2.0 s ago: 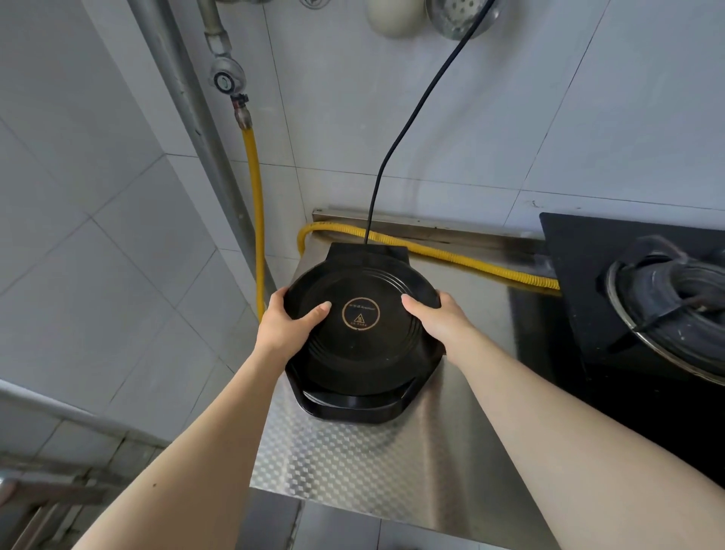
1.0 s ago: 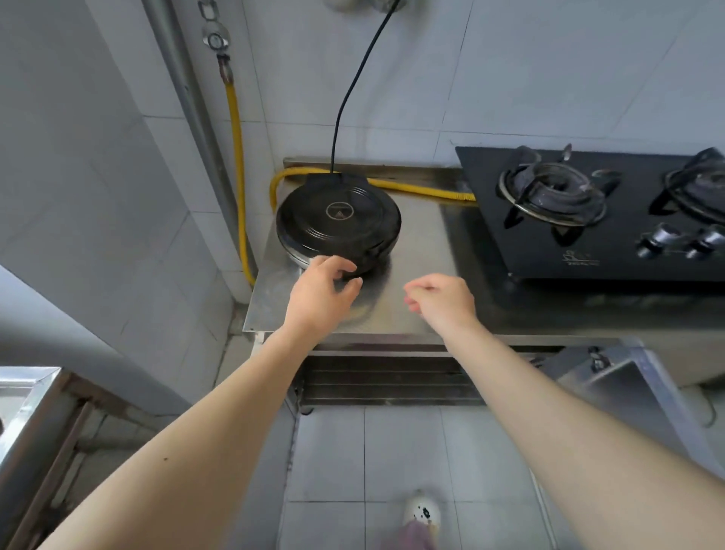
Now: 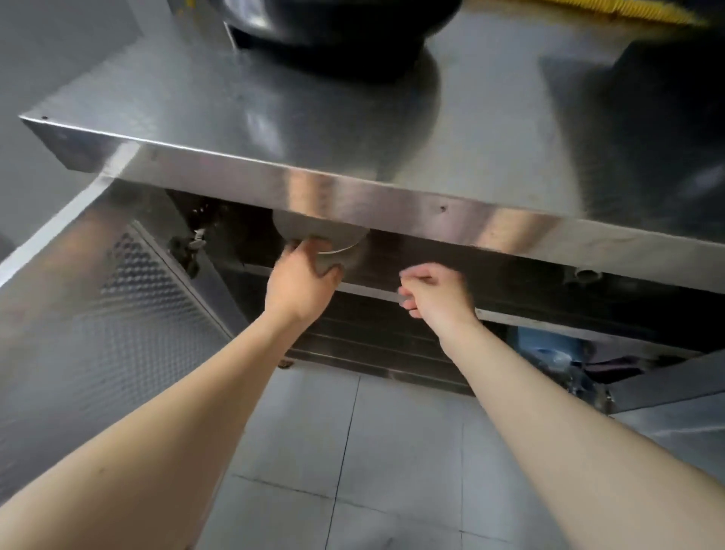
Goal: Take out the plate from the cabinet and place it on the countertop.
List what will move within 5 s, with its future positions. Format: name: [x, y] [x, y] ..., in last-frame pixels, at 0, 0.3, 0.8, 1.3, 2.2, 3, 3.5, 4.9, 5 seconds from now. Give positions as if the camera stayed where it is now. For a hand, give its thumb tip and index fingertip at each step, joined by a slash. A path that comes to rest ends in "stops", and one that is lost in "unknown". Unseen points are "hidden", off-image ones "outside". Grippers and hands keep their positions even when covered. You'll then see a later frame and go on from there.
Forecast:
white floral plate: [325, 235] [325, 235] [327, 223] [344, 246] [311, 370] [553, 107] [576, 42] [550, 35] [550, 39]
left hand: [338, 265]/[332, 245] [319, 229]/[278, 199] [284, 220]/[271, 208] [286, 240]/[281, 232] [201, 293]/[206, 315] [459, 89]/[427, 70] [534, 55]/[509, 31] [556, 19]/[529, 8] [549, 26]/[524, 19]
right hand: [403, 278]/[399, 275] [397, 244]/[400, 232] [365, 226]/[380, 216] [391, 243]/[390, 238] [467, 376]/[446, 362] outside/[680, 80] [630, 85]/[634, 68] [624, 43]/[618, 43] [625, 44]/[632, 31]

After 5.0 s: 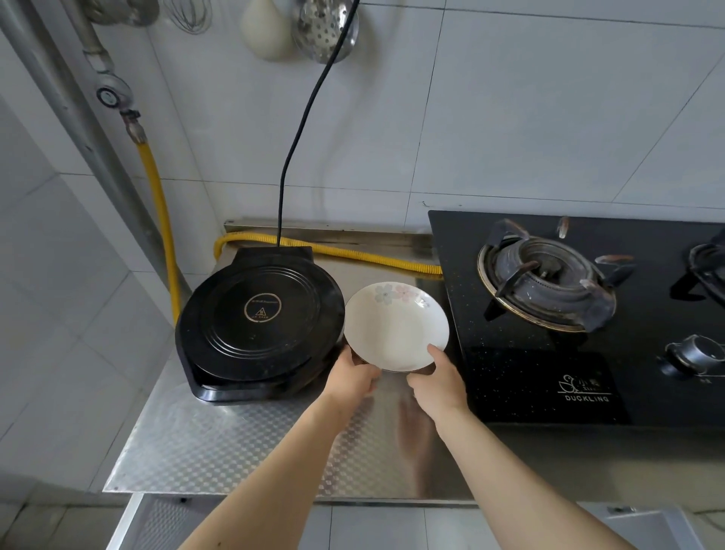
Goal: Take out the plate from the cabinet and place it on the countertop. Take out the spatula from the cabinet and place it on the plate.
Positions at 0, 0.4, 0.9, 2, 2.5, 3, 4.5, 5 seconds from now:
white perforated basket: [388, 393] [388, 393] [388, 393] [388, 393] [388, 393] [391, 367] [394, 429] [390, 431]
left hand: [377, 374]/[372, 346] [366, 379]/[367, 365] [350, 431]/[350, 412] [320, 494]/[316, 470] [344, 403]/[335, 382] [355, 385]/[340, 358] [366, 411]/[351, 408] [364, 408]/[354, 398]
right hand: [416, 376]/[428, 345] [425, 388]/[413, 363] [415, 432]/[390, 417] [361, 480]/[353, 481] [409, 411]/[402, 408] [402, 371]/[406, 342] [401, 435]/[396, 435] [415, 428]/[412, 411]

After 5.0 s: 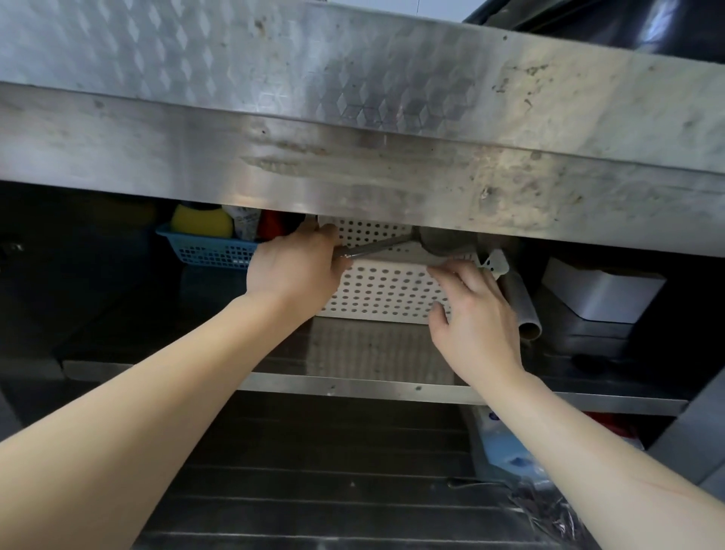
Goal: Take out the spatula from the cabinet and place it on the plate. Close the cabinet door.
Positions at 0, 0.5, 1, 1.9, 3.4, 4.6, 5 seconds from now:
white perforated basket: [397, 278] [380, 271] [380, 271] hidden hidden hidden hidden
metal spatula: [383, 244] [398, 265] [387, 282] [504, 264] outside [438, 41] [438, 41]
left hand: [348, 248]/[332, 242] [351, 275]/[340, 277] [333, 299]/[312, 296] [400, 392]/[364, 407] outside outside outside
right hand: [438, 305]/[433, 272] [436, 300]/[422, 288] [405, 305]/[402, 298] [552, 173]/[540, 96] outside outside outside/[314, 3]

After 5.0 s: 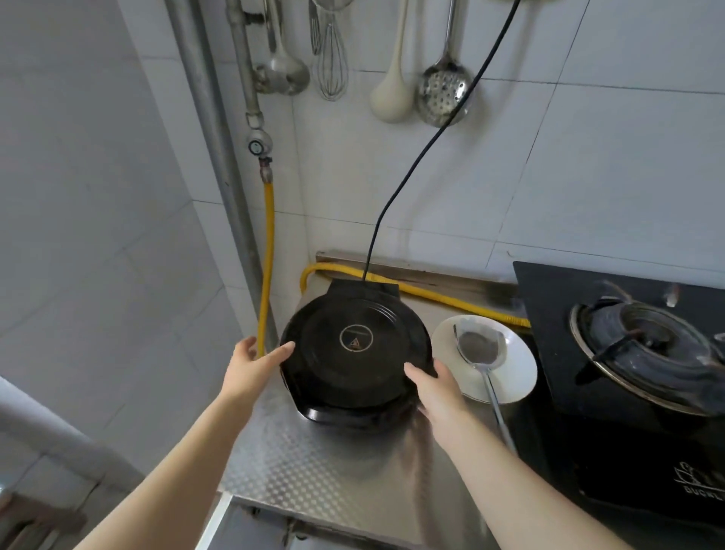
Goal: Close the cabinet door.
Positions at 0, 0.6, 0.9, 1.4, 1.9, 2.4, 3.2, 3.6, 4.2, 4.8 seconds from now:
black electric griddle: [357, 352] [346, 354] [339, 359] [340, 357] [344, 349] stops
metal cabinet door: [236, 527] [236, 527] [236, 527] [236, 527] [236, 527] [236, 527] outside outside [333, 523] [333, 523]
left hand: [293, 341]/[254, 334] [309, 360]/[291, 354] [300, 366]/[286, 360] [297, 366]/[283, 362] [239, 377]/[214, 368] outside outside outside outside/[431, 540] outside
right hand: [403, 363]/[421, 355] [391, 361]/[405, 347] [385, 367]/[394, 351] [384, 368]/[397, 354] [376, 375]/[385, 351] outside/[201, 549] outside outside outside outside

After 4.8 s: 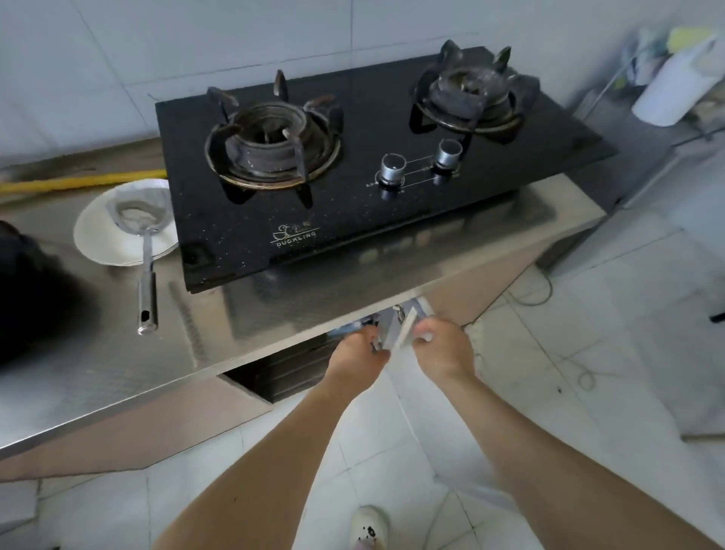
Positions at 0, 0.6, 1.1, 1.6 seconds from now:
metal cabinet door: [442, 414] [450, 423] [367, 413] [290, 385]
left hand: [385, 348]/[381, 336] [372, 331]/[385, 322] [303, 337]/[314, 330] [180, 375]/[188, 357]
right hand: [422, 338]/[413, 329] [448, 369]/[451, 363] [380, 373]/[387, 371] [291, 371]/[291, 362]

